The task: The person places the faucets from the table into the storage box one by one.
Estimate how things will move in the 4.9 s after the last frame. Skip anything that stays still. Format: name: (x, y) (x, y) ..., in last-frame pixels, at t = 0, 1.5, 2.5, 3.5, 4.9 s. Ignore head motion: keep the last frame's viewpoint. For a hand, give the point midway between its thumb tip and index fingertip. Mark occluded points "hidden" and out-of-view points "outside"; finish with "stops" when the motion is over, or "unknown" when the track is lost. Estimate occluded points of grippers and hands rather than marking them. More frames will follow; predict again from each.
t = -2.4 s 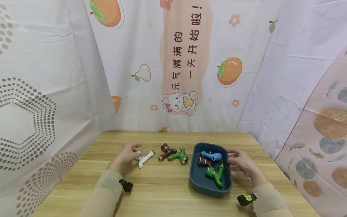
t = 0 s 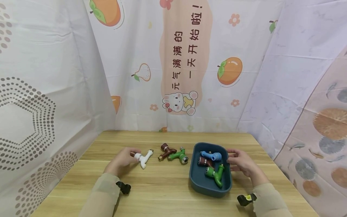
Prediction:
white plastic faucet: (143, 159) (142, 154) (143, 148) (146, 146) (162, 145)
left hand: (136, 159) (135, 154) (135, 148) (139, 145) (154, 144)

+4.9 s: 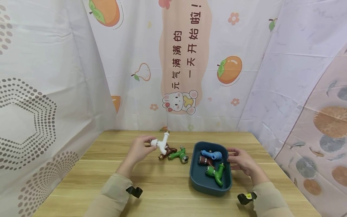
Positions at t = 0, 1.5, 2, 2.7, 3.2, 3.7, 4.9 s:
white plastic faucet: (162, 145) (178, 145) (183, 144) (191, 147) (198, 151) (204, 160) (211, 174)
left hand: (155, 144) (172, 144) (177, 142) (186, 145) (192, 149) (199, 156) (208, 170)

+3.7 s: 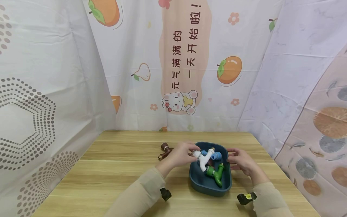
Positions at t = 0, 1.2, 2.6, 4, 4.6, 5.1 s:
white plastic faucet: (203, 160) (211, 174) (207, 178) stops
left hand: (199, 156) (208, 170) (207, 164) (184, 140) (175, 137) (170, 139)

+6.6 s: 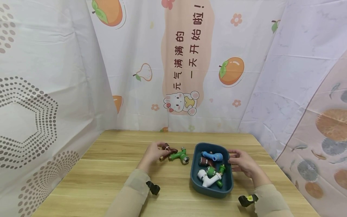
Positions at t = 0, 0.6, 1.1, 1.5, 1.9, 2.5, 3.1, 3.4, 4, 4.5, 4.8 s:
brown plastic faucet: (169, 151) (169, 151) (168, 151) (168, 151) (168, 151) (167, 149) (167, 151) (167, 151) (166, 148) (165, 143) (164, 140)
left hand: (167, 149) (165, 153) (164, 157) (164, 158) (164, 158) (163, 156) (162, 158) (162, 159) (161, 156) (161, 151) (161, 148)

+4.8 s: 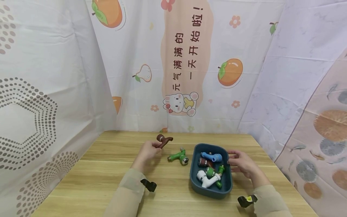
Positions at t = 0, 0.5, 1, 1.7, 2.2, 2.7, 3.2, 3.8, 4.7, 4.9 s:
brown plastic faucet: (164, 141) (163, 138) (164, 137) (170, 138) (175, 136) (178, 135) (182, 135) (189, 136) (200, 139) (202, 139)
left hand: (160, 149) (159, 146) (160, 145) (166, 146) (170, 144) (173, 142) (177, 142) (183, 144) (194, 146) (196, 146)

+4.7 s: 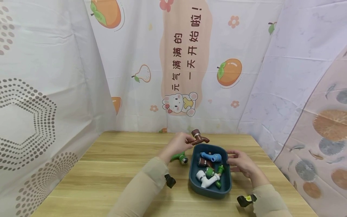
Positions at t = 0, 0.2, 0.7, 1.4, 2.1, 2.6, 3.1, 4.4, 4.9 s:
brown plastic faucet: (199, 139) (201, 139) (207, 141) (208, 145) (204, 156) stops
left hand: (193, 146) (195, 146) (201, 148) (203, 151) (204, 150) (204, 149) (204, 147) (191, 140) (185, 139)

